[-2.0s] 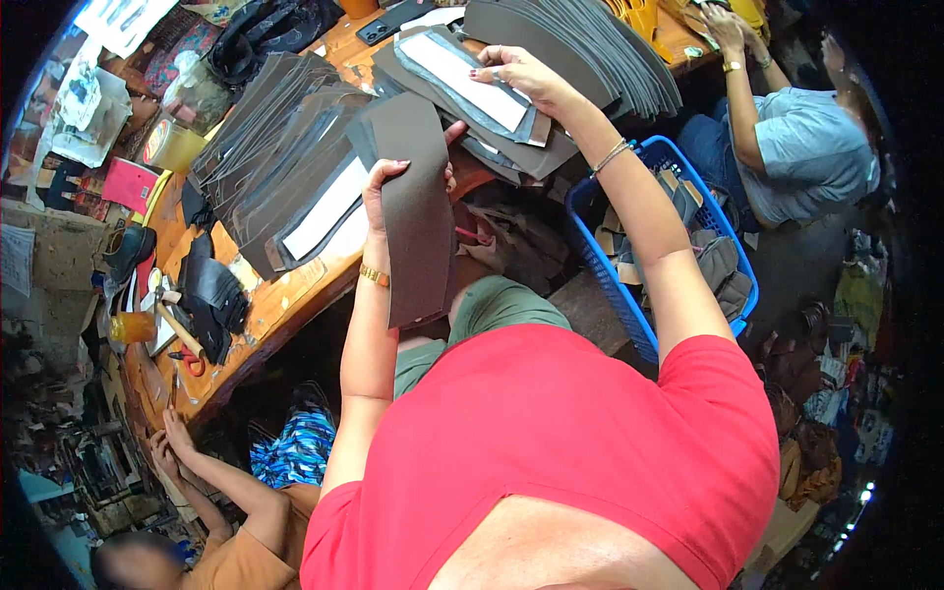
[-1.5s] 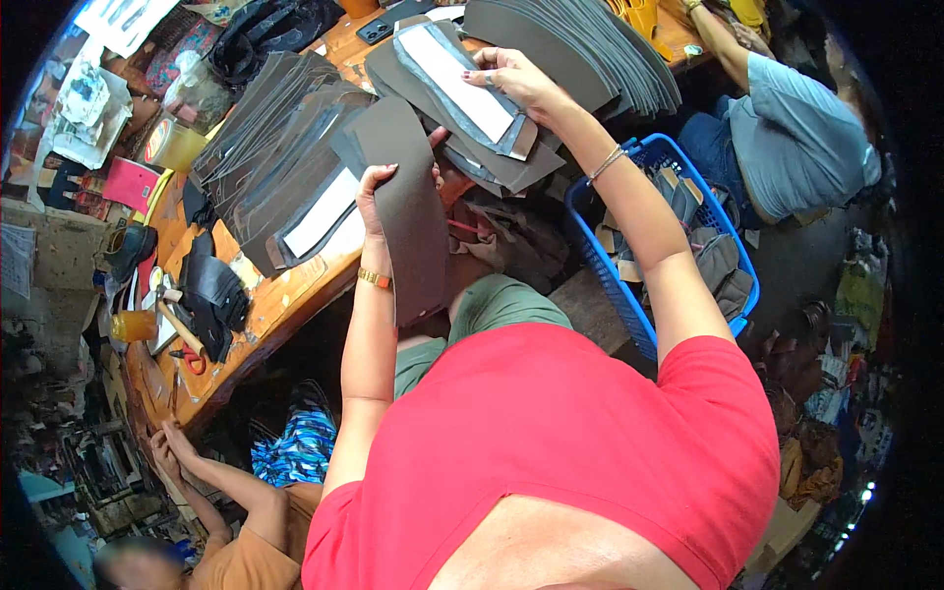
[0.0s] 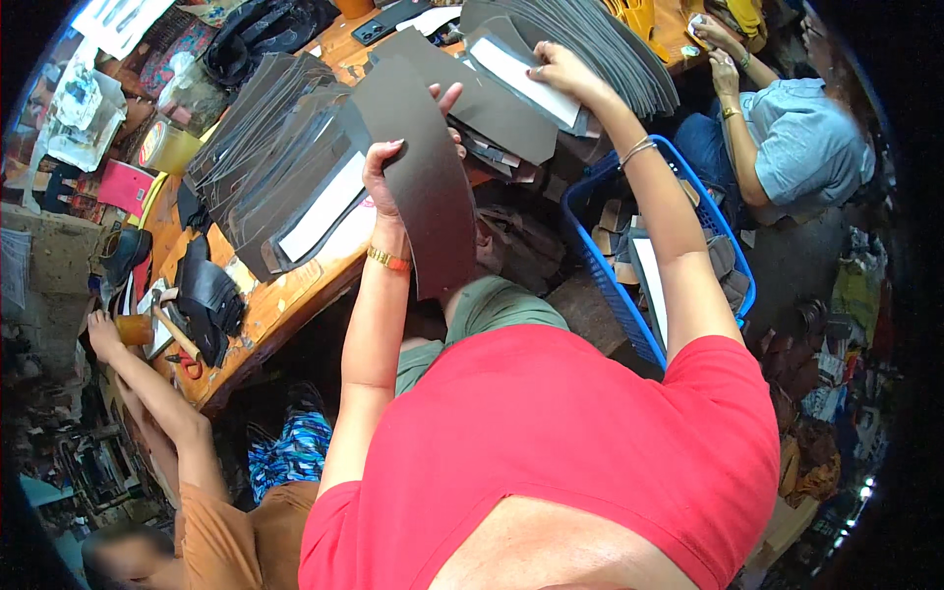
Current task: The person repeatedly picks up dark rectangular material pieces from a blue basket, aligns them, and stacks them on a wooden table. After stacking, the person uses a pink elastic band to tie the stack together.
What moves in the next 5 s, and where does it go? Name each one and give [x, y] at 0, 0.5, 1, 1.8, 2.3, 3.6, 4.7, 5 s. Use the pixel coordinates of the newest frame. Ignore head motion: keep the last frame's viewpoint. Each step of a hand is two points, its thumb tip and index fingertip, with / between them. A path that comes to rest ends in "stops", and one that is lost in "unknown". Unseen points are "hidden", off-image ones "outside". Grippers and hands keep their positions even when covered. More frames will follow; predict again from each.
bunch of curved dark brown pieces: [428, 177] [430, 179] [433, 183] [432, 189] [435, 193] [426, 184] [302, 261] [298, 247]
thin bunch of dark pieces with white strip: [524, 81] [511, 82] [543, 43] [452, 93] [446, 99] [460, 85] hidden hidden
small pile of dark pieces: [484, 111] [484, 111] [484, 111] [484, 111] [484, 111] [484, 111] [437, 77] [420, 31]
left hand: [391, 144]/[435, 90] [401, 144]/[439, 100] [399, 144]/[438, 100] [399, 150]/[425, 115] [402, 155]/[436, 130] [383, 154]/[418, 107] [277, 244]/[314, 212] [272, 225]/[311, 194]
right hand: [527, 72]/[535, 60] [515, 82]/[524, 60] [519, 14]/outside [452, 105]/[470, 85] [441, 109]/[472, 75] [457, 92]/[459, 86] [467, 93]/[444, 40] [468, 52]/outside

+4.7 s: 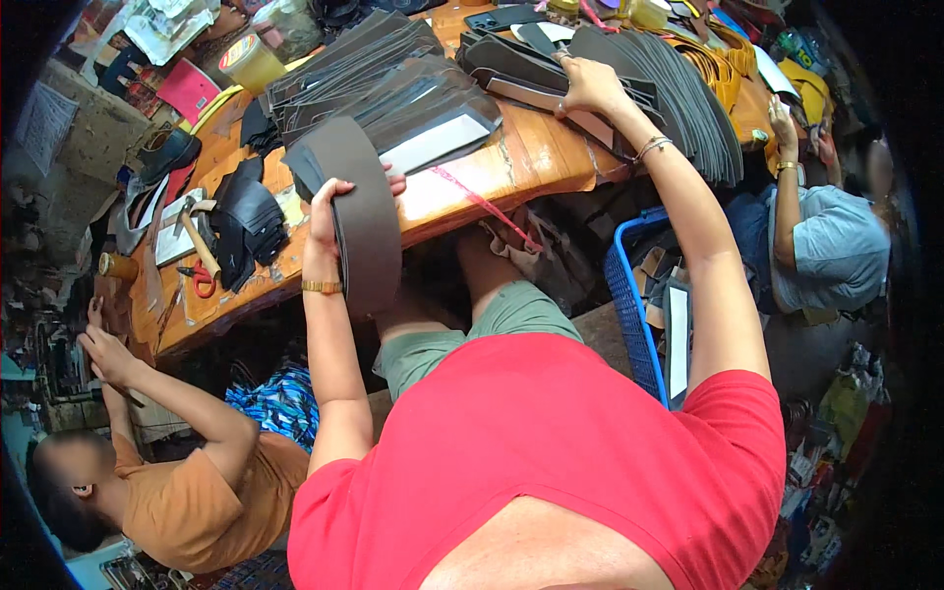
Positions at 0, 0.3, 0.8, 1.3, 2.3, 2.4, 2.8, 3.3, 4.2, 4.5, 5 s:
bunch of curved dark brown pieces: [364, 209] [363, 196] [337, 139] [233, 254] [355, 181] [361, 182] [403, 187] [398, 174] [453, 169] [458, 162] [456, 174]
small pile of dark pieces: [543, 86] [552, 40] [413, 178] [391, 175] [430, 111] [431, 111] [452, 108] [411, 147] stops
left hand: [347, 184]/[391, 168] [347, 165]/[392, 150] [329, 164]/[340, 163] [197, 248]/[219, 187] [332, 149]/[363, 117] [336, 149]/[365, 117] [381, 158]/[397, 156] [387, 159]/[420, 128] [454, 133]/[492, 125] [459, 137]/[497, 132] [459, 138]/[499, 137]
right hand: [562, 110]/[555, 54] [582, 74]/[582, 13] [484, 157]/[415, 126] [456, 171]/[391, 131] [420, 143]/[365, 94] [413, 136]/[377, 89] [411, 137]/[391, 91] [589, 228]/[590, 206] [638, 292]/[638, 282] [676, 317]/[689, 313] [676, 347]/[692, 345]

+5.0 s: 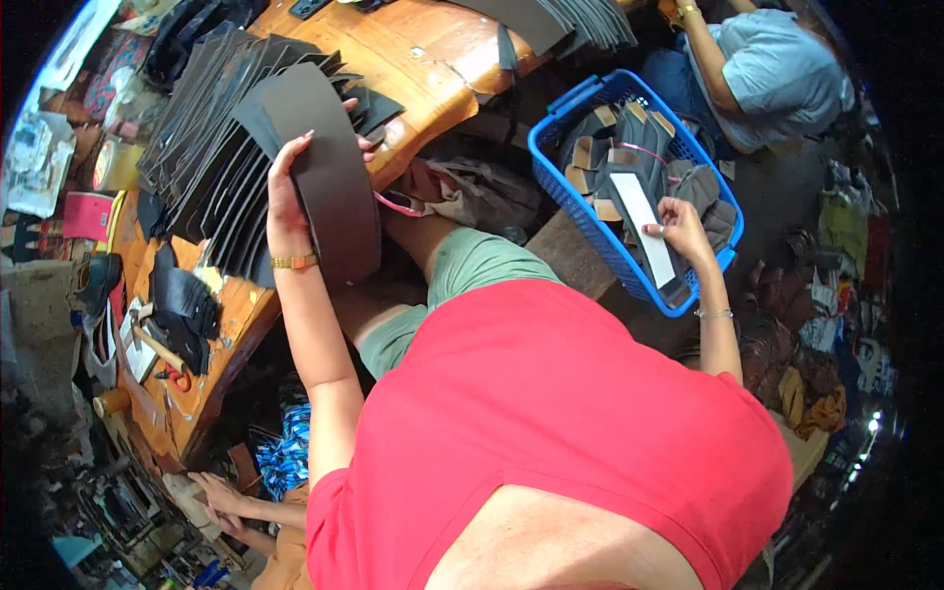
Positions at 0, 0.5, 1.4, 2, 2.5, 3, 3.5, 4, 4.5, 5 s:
bunch of curved dark brown pieces: [326, 170] [371, 169] [447, 235] [465, 30] [526, 14] outside [502, 8] outside stops
dark piece set with white strip: [643, 229] [706, 144] [484, 191] [508, 141] [574, 142] [560, 136] [548, 150] [541, 109] [426, 128] [310, 211]
left hand: [307, 136]/[353, 110] [323, 108]/[401, 107] [465, 154]/[482, 157] [485, 69]/[495, 86] outside outside [506, 35]/outside [502, 24]/outside [390, 101]/[396, 67] [320, 187]/[324, 170]
right hand: [646, 231]/[662, 223] [712, 145]/[715, 132] [505, 230]/[507, 227] [620, 168]/[609, 146] [643, 189]/[644, 173] [628, 190]/[625, 171] [617, 207]/[609, 185] [601, 152]/[593, 134] [514, 113]/[507, 95] [401, 158]/[373, 151]

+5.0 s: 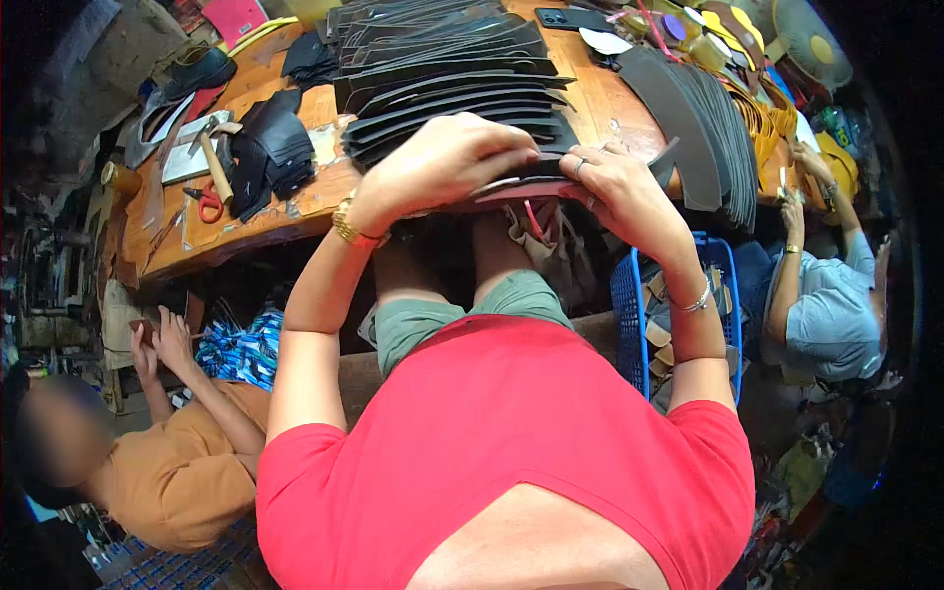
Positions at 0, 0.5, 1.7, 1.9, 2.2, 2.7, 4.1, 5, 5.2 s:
dark piece set with white strip: [546, 177] [613, 113] [460, 119] hidden hidden hidden hidden hidden hidden
large stack of dark pieces: [443, 74] [445, 78] [446, 51] [449, 53] [444, 56] stops
pink tying band: [533, 220] [533, 220] [533, 220] [533, 220] [533, 220] [533, 220] [517, 156] [497, 107] [480, 87]
left hand: [521, 162]/[526, 152] [460, 171]/[470, 142] [448, 91]/[463, 58] [469, 96]/[458, 50] [456, 122]/[447, 56] [444, 122]/[428, 63] [476, 115]/[450, 36] [481, 116]/[452, 41] [472, 117]/[454, 56]
right hand: [583, 193]/[570, 171] [660, 154]/[635, 97] [479, 112]/[470, 73] [477, 112]/[469, 58] [495, 112]/[477, 47] [517, 112]/[476, 54] [515, 171]/[523, 168] [501, 102]/[499, 106] [468, 35]/[460, 39]

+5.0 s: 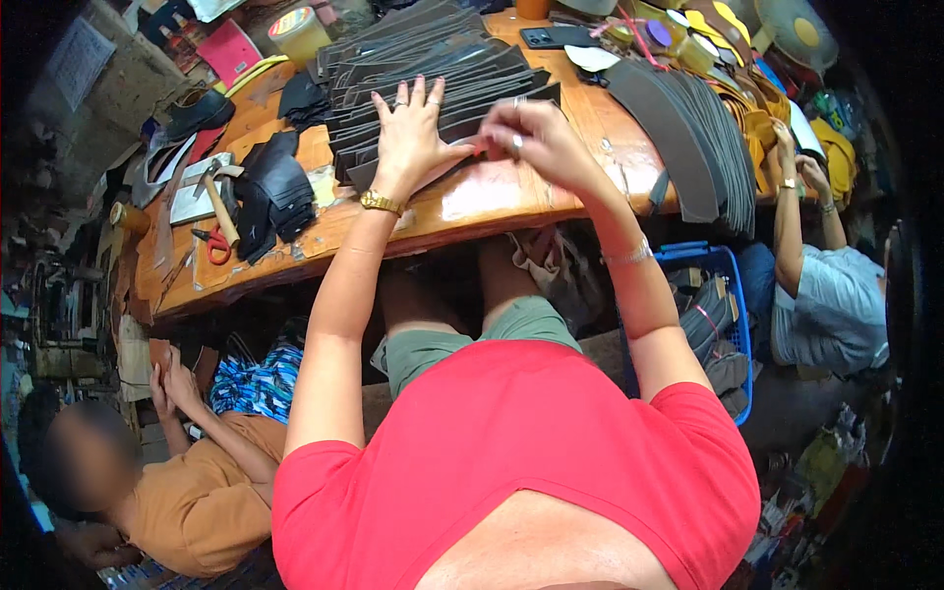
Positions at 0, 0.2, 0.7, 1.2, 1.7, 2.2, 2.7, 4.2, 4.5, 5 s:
large stack of dark pieces: [428, 88] [428, 88] [428, 88] [428, 88] [436, 97] [437, 99] [434, 106] [447, 108] [443, 101] [444, 93]
pink tying band: [481, 146] [466, 123] [470, 136] hidden hidden hidden hidden hidden hidden [419, 12]
left hand: [473, 149]/[437, 76] [464, 150]/[441, 90] [398, 4]/[390, 9] [392, 20]/[369, 40] [405, 22]/[381, 33] [422, 25]/[399, 35] [400, 37]/[394, 37] [411, 33]/[407, 29] [413, 9]/[411, 9] [429, 40]/[427, 40]
right hand: [487, 137]/[486, 141] [452, 68]/[445, 73] [444, 89]/[442, 89] [435, 99]/[434, 95] [435, 99]/[436, 96] [435, 104]/[436, 101] [441, 122]/[438, 110] [445, 119]/[445, 109] [444, 119]/[442, 109] [445, 110]/[439, 97]

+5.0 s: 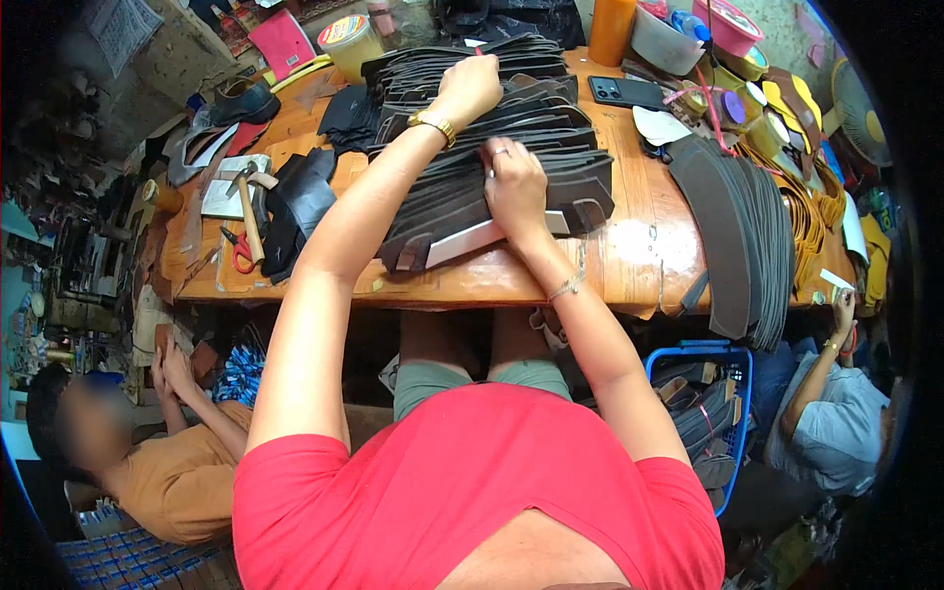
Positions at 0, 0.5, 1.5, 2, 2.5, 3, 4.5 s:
large stack of dark pieces: [494, 147] [481, 160] [473, 154] [464, 153] [465, 182] [468, 183] [470, 167]
pink tying band: [479, 53] [500, 162] [507, 108] [496, 98] [505, 140] [520, 156] [527, 122]
left hand: [489, 77]/[487, 75] [484, 83]/[484, 77] [510, 100]/[498, 95] [487, 100]/[489, 103] [495, 148]/[499, 159] [511, 168]/[513, 176] [514, 122]/[515, 129]
right hand: [492, 166]/[488, 151] [493, 112]/[489, 116] [505, 82]/[511, 87] [491, 47]/[502, 49] [537, 103]/[545, 75] [532, 129]/[525, 86] [507, 89]/[509, 94]

